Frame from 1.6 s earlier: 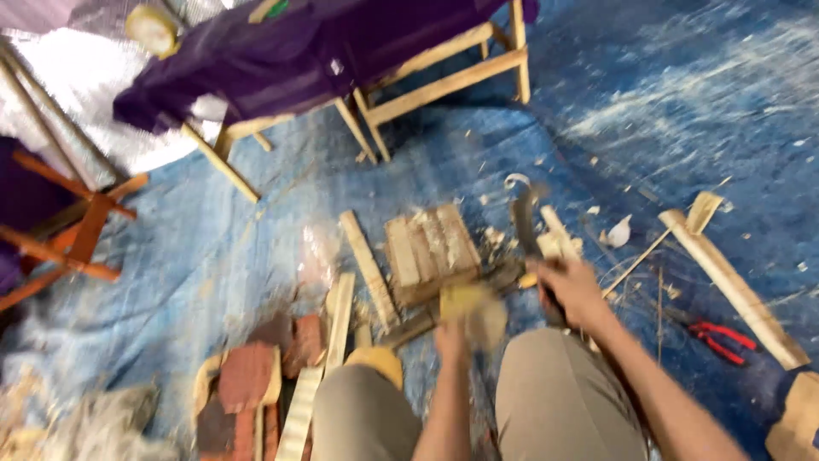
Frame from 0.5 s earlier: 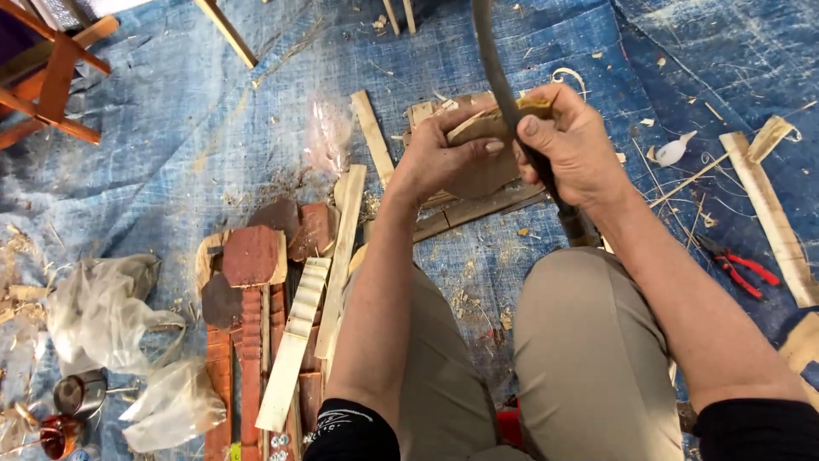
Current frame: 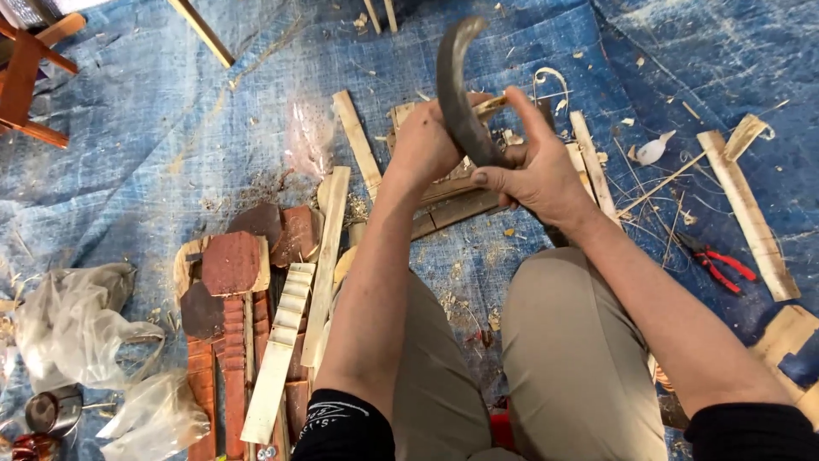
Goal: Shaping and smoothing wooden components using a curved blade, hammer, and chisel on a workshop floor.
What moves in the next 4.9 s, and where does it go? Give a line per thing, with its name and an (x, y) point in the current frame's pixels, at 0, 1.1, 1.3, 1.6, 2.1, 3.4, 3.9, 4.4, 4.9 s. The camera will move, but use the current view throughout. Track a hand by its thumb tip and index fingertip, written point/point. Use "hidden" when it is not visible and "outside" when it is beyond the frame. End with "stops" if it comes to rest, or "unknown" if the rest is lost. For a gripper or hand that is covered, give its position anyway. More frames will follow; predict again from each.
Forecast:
curved billhook blade: (486, 151) (475, 138) (477, 144) (498, 83) (492, 133) (497, 130) (501, 128) stops
pale oval wooden disc with knot: (484, 110) (473, 113) (471, 110) (452, 98) (484, 100) (490, 106) (510, 108) (510, 103) (512, 114)
left hand: (469, 136)/(486, 110) (439, 121)/(444, 120) (438, 125)/(443, 125) (450, 117)/(450, 102) (448, 119)/(457, 117) (472, 147)/(466, 145) (483, 132)/(481, 123) (477, 130)/(484, 129) (492, 147)/(488, 136)
right hand: (470, 178)/(516, 84) (464, 159)/(485, 92) (464, 166)/(483, 96) (487, 80)/(497, 26) (492, 145)/(504, 97) (487, 140)/(501, 103) (497, 136)/(523, 85) (508, 135)/(524, 77) (495, 137)/(516, 101)

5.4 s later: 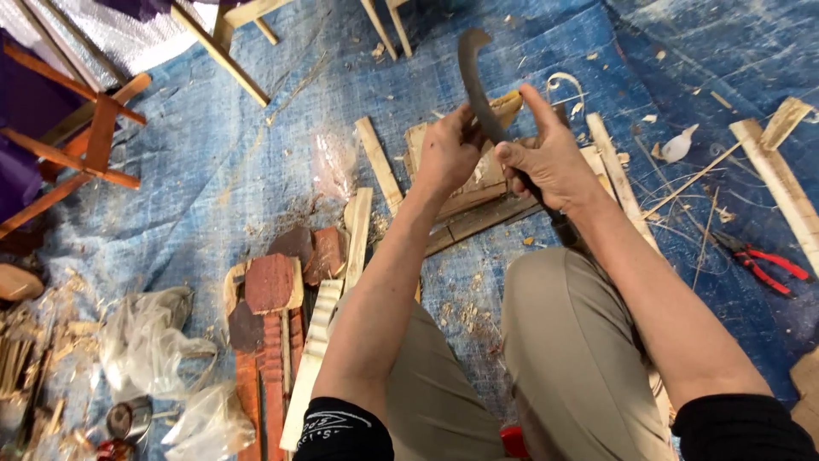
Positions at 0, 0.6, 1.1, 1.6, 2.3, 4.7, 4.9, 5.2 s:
curved billhook blade: (496, 136) (504, 138) (521, 129) (523, 134) (632, 179) (684, 271) stops
pale oval wooden disc with knot: (499, 113) (501, 117) (497, 141) (492, 142) (381, 157) (380, 289) (384, 282) (380, 232)
yellow-orange wooden disc: (408, 292) (408, 292) (408, 292) (408, 292) (408, 292) (408, 292) (391, 299) (385, 250)
left hand: (480, 136)/(486, 113) (486, 139)/(485, 116) (496, 153)/(504, 146) (486, 158)/(495, 128) (350, 145)/(346, 135) (372, 295)/(350, 310) (367, 286)/(365, 293) (357, 254)/(355, 252)
right hand: (503, 148)/(521, 87) (501, 150)/(519, 91) (507, 144)/(525, 104) (514, 149)/(521, 111) (611, 162)/(643, 143) unknown

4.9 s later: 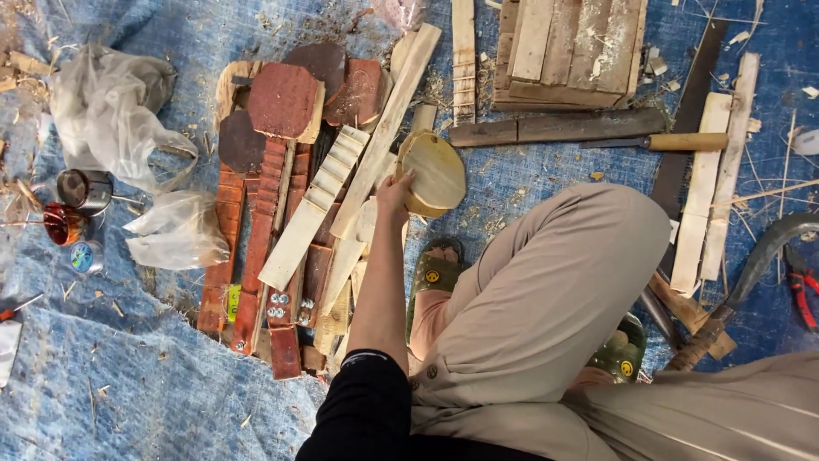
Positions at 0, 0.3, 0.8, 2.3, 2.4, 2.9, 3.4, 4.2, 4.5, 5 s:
pale oval wooden disc with knot: (431, 170) (462, 116) outside outside outside outside outside outside outside (801, 107)
yellow-orange wooden disc: (433, 192) (457, 141) outside (801, 25) (804, 32) outside outside outside (815, 42) (793, 57)
left hand: (412, 170)/(406, 174) (425, 134)/(421, 129) (771, 22)/(729, 11) (723, 29)/(757, 20) (732, 29)/(765, 24) (742, 34)/(759, 15) (751, 24)/(710, 6) (710, 31)/(701, 29) (719, 53)/(670, 48) (691, 59)/(687, 52)

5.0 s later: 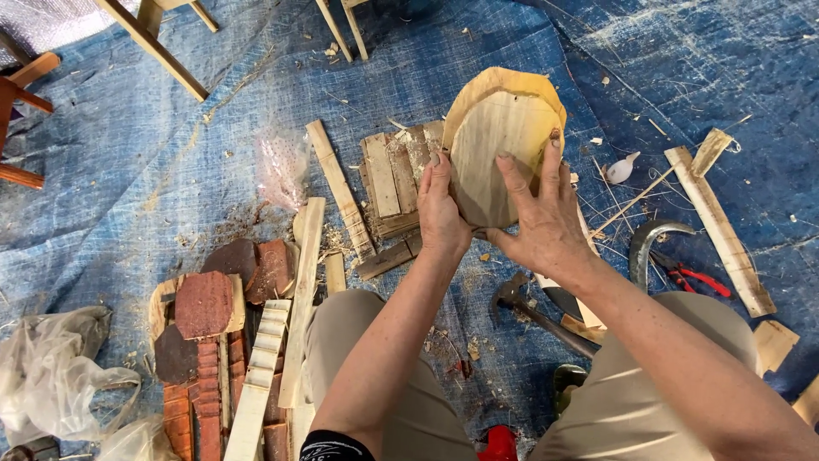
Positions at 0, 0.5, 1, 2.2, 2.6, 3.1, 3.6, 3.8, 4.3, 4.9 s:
pale oval wooden disc with knot: (504, 156) (516, 143) (513, 146) (533, 175) (525, 181) (517, 211) (470, 234) (459, 259) (454, 302) (447, 299)
yellow-orange wooden disc: (502, 132) (512, 143) (506, 143) (535, 171) (528, 177) (523, 206) (489, 231) (472, 257) (468, 302) (458, 299)
left hand: (435, 153)/(442, 150) (447, 155)/(454, 150) (468, 162)/(462, 155) (478, 161)/(467, 128) (475, 160)/(467, 134) (494, 194)/(492, 175) (435, 236)/(433, 234) (431, 260)/(428, 260) (435, 295)/(428, 300) (441, 300)/(410, 283)
right hand: (487, 226)/(498, 150) (491, 216)/(512, 138) (492, 218)/(504, 145) (567, 195)/(568, 165) (557, 208)/(557, 175) (551, 216)/(547, 189) (507, 214)/(516, 190) (492, 257)/(502, 241) (478, 298)/(493, 292) (468, 303)/(483, 299)

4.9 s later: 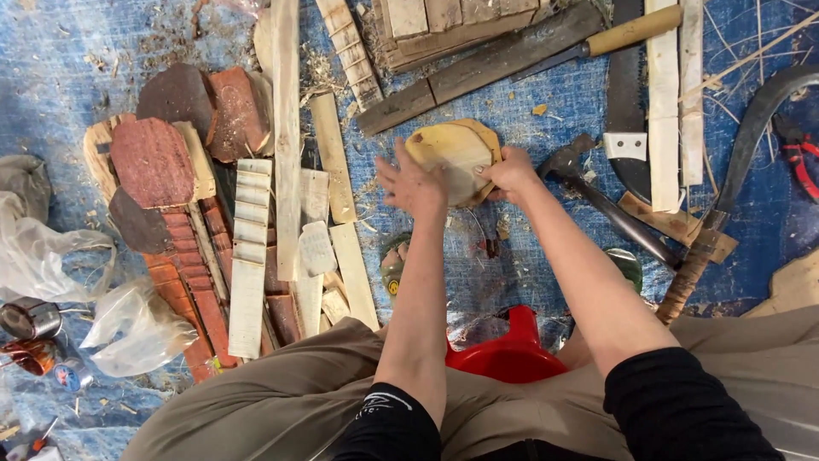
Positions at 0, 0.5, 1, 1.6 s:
wooden-handled chisel: (598, 44) (598, 44) (598, 44) (590, 84)
left hand: (441, 167)/(399, 142) (458, 173)/(444, 139) (459, 174)/(442, 137) (461, 182)/(445, 143)
right hand: (475, 168)/(494, 157) (479, 161)/(496, 157) (522, 132)/(528, 145) (627, 96)/(627, 66)

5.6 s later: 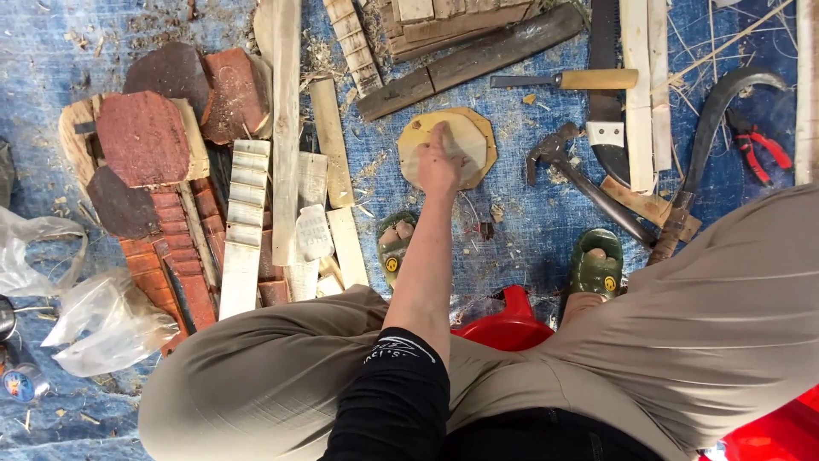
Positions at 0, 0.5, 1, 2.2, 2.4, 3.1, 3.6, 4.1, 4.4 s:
blue ballpoint pen: hidden hidden (732, 291) (493, 117) (488, 116) (455, 98) (452, 99) (463, 100) (470, 103)
left hand: (460, 157)/(442, 125) (463, 158)/(445, 125) (456, 155)/(443, 119) (450, 154)/(433, 118) (451, 155)/(434, 119) (446, 157)/(432, 119) (450, 157)/(435, 119) (446, 156)/(433, 117) (442, 153)/(433, 117)

